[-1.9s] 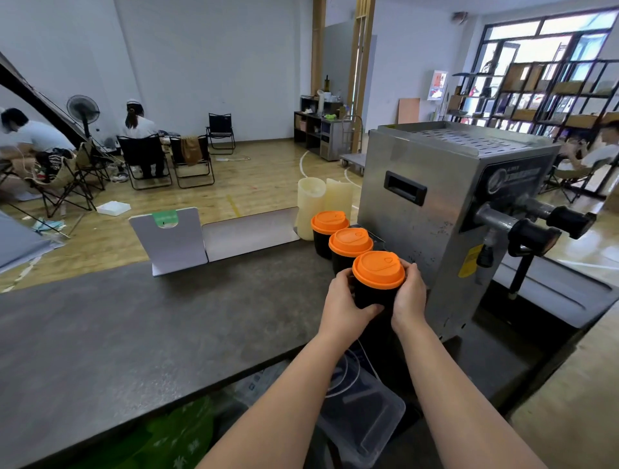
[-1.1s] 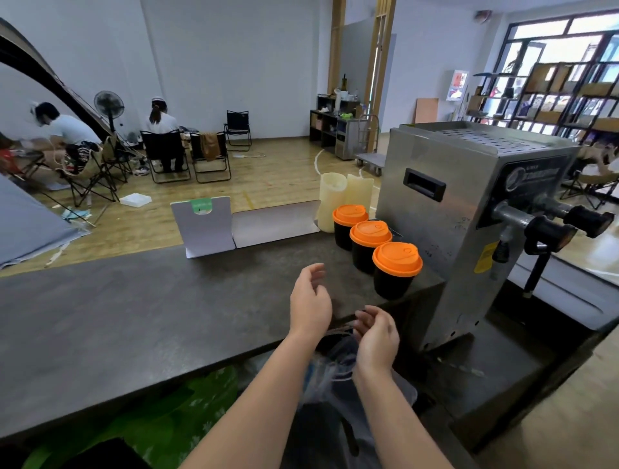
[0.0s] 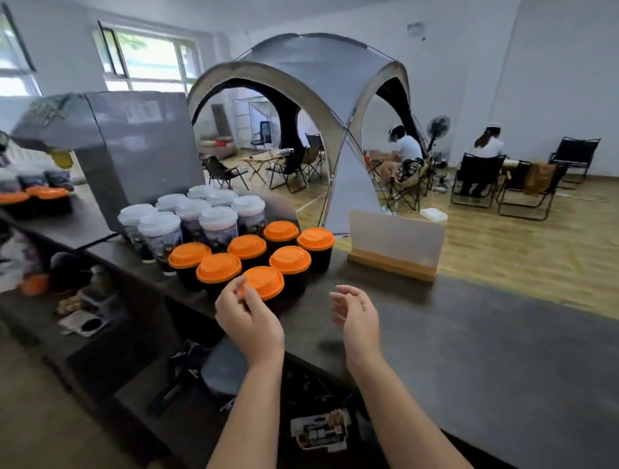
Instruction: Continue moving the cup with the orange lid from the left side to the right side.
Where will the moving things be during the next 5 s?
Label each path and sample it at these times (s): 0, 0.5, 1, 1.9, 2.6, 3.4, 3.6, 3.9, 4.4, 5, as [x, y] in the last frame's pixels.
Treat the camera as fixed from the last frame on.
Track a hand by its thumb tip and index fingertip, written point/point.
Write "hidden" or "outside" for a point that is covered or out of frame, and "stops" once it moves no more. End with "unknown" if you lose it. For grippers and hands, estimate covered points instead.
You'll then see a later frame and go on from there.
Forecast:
black cup with orange lid: [263, 291] [273, 300] [463, 334] [558, 363] [555, 361] [554, 352] [554, 352] [553, 352] [560, 353] [565, 353]
left hand: [242, 288]/[245, 277] [241, 290]/[236, 291] [428, 301]/[450, 312] [537, 328]/[550, 321] [536, 332]/[546, 323] [550, 328]/[530, 303] [547, 330]/[539, 312] [542, 329]/[538, 314] [560, 329]/[545, 313] [565, 332]/[551, 318]
right hand: [347, 298]/[333, 291] [295, 294]/[292, 285] [506, 313]/[484, 294] [589, 344]/[576, 331] [599, 346]/[571, 329] [592, 354]/[569, 323] [590, 355]/[570, 327] [587, 354]/[572, 327] [609, 346]/[576, 327] [599, 342]/[584, 327]

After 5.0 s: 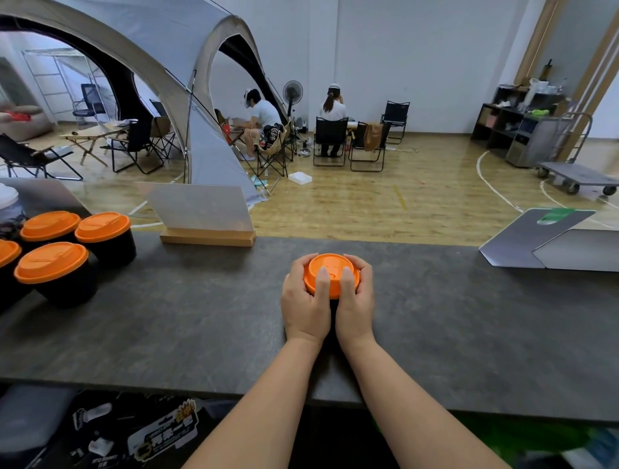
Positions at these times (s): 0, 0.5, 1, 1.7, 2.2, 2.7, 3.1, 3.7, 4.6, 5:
black cup with orange lid: [332, 283] [329, 281] [332, 287] [340, 290] [347, 289] [507, 298] [618, 304] outside outside outside
left hand: [322, 267]/[320, 256] [315, 268]/[325, 261] [306, 268]/[309, 254] [305, 272]/[315, 253] [321, 270]/[326, 272] [548, 330]/[515, 276] outside outside [474, 240]/[497, 249] [179, 252]/[209, 257]
right hand: [345, 268]/[343, 258] [334, 268]/[337, 255] [350, 266]/[345, 258] [360, 274]/[342, 265] [370, 273]/[351, 263] [589, 285]/[565, 279] outside outside [549, 288]/[527, 271] [292, 260]/[275, 250]

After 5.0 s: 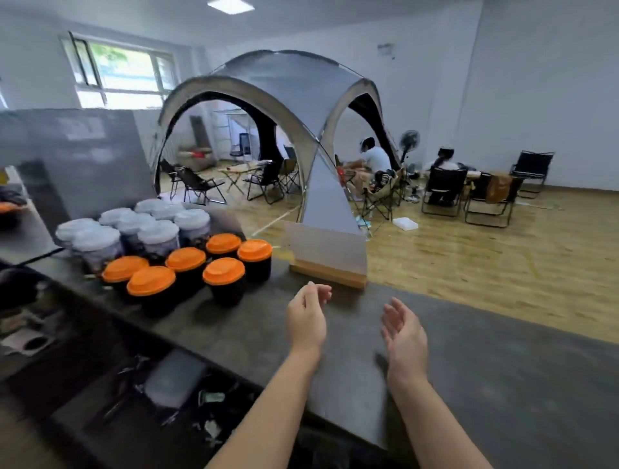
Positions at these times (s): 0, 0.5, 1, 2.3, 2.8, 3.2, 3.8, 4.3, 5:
black cup with orange lid: [225, 281] [213, 279] [284, 284] [451, 334] [451, 338] [452, 345] [450, 345] [448, 345] [434, 343]
left hand: [310, 284]/[332, 294] [190, 276]/[194, 280] [272, 266]/[287, 270] [435, 316]/[442, 307] [434, 316]/[441, 312] [438, 313]/[448, 310] [437, 306]/[426, 299] [435, 329]/[424, 310] [409, 318]/[424, 309]
right hand: [404, 313]/[388, 300] [249, 279]/[252, 273] [314, 275]/[303, 276] [465, 325]/[460, 313] [468, 327]/[456, 315] [463, 321]/[457, 320] [475, 325]/[455, 317] [480, 335]/[462, 321] [462, 339]/[449, 317]

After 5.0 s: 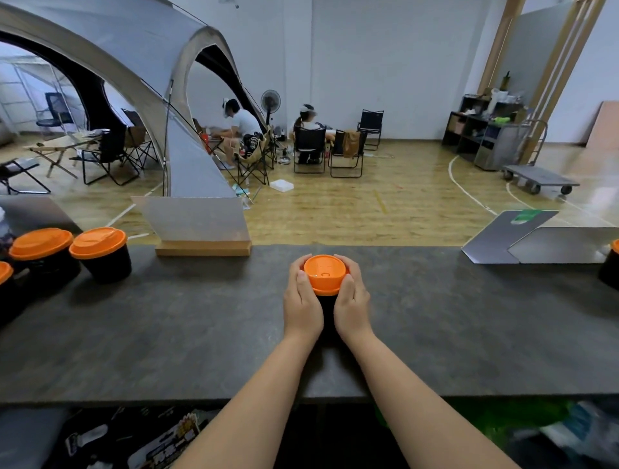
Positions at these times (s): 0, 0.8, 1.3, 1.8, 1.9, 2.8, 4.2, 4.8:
black cup with orange lid: [325, 284] [336, 291] [357, 290] [480, 296] [517, 295] outside outside hidden
left hand: [300, 269]/[312, 257] [311, 270]/[322, 263] [344, 283]/[339, 263] [467, 321]/[449, 271] [503, 322]/[484, 271] outside [445, 258]/[461, 260] [87, 294]/[108, 285]
right hand: [346, 274]/[333, 258] [365, 274]/[354, 264] [391, 271]/[377, 265] [510, 284]/[488, 274] [545, 289]/[524, 274] outside [527, 285]/[522, 271] [205, 277]/[194, 267]

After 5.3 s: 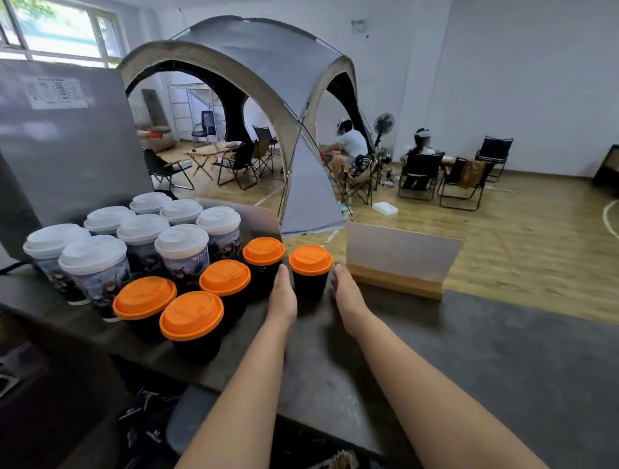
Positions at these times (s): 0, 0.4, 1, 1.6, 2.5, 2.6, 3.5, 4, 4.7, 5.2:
black cup with orange lid: [310, 272] [364, 290] [528, 357] [552, 361] [564, 368] [563, 368] [576, 374] [587, 377] [586, 373] [617, 393]
left hand: [284, 259]/[286, 267] [333, 271]/[347, 285] [496, 332]/[506, 335] [537, 332]/[539, 320] [545, 337]/[543, 325] [543, 336]/[540, 323] [523, 328]/[533, 324] [521, 338]/[526, 325] [528, 343]/[522, 324] [562, 367]/[543, 338]
right hand: [336, 263]/[334, 260] [387, 276]/[382, 268] [558, 341]/[549, 328] [586, 347]/[556, 326] [577, 343]/[551, 329] [577, 342]/[549, 330] [568, 336]/[544, 329] [583, 350]/[547, 335] [586, 351]/[550, 332] outside/[585, 349]

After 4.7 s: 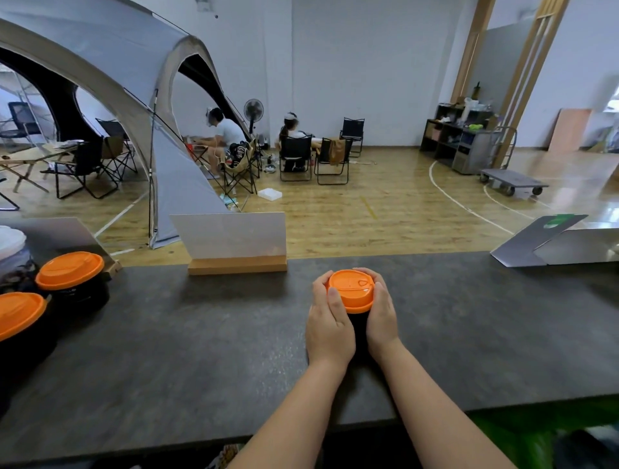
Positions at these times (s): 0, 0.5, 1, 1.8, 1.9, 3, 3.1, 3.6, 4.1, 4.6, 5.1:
black cup with orange lid: [351, 301] [375, 315] outside outside outside outside outside hidden hidden hidden hidden
black cup with orange lid: outside outside outside outside outside outside outside outside outside [66, 350] [298, 291]
left hand: [331, 288]/[332, 273] [356, 299]/[349, 280] [547, 332]/[521, 279] outside outside [517, 294]/[533, 284] [463, 293]/[477, 281] [148, 358]/[161, 335] outside outside/[11, 354] [269, 276]/[280, 281]
right hand: [373, 281]/[354, 274] [395, 280]/[377, 279] [580, 290]/[562, 282] outside outside outside outside [333, 294]/[317, 275] [54, 357]/[38, 345] [82, 325]/[68, 329] [311, 272]/[309, 266]

